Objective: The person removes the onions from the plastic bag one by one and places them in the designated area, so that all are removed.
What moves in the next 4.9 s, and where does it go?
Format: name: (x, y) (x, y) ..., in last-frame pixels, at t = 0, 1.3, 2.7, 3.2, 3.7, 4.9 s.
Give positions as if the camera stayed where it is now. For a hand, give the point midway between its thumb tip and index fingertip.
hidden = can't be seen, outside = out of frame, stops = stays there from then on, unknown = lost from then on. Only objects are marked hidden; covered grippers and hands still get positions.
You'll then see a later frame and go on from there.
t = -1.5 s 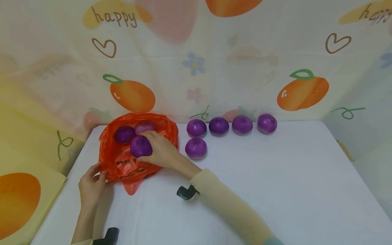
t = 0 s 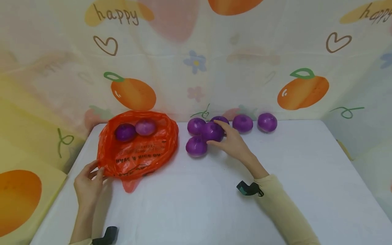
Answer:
dark purple onion: (213, 133) (220, 144) stops
right hand: (207, 132) (212, 133) (146, 128) (143, 124) (142, 128) (140, 134)

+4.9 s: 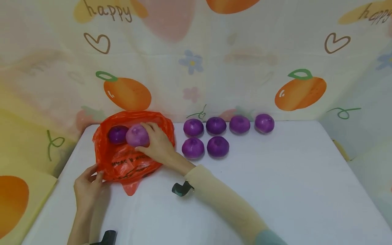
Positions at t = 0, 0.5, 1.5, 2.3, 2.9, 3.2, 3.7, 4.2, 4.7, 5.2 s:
light purple onion: (137, 136) (159, 138) (218, 135) (244, 143) stops
right hand: (135, 135) (156, 139) (215, 136) (242, 143) (243, 145) (241, 142) (215, 135) (173, 138) (145, 138) (130, 132)

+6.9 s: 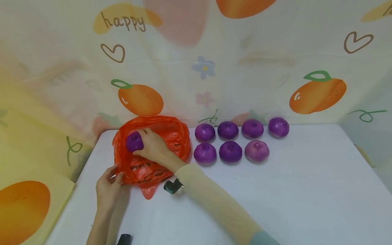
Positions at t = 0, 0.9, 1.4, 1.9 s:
dark purple onion: (135, 142) (164, 146) (182, 143) (225, 138)
right hand: (133, 141) (160, 144) (179, 143) (221, 138)

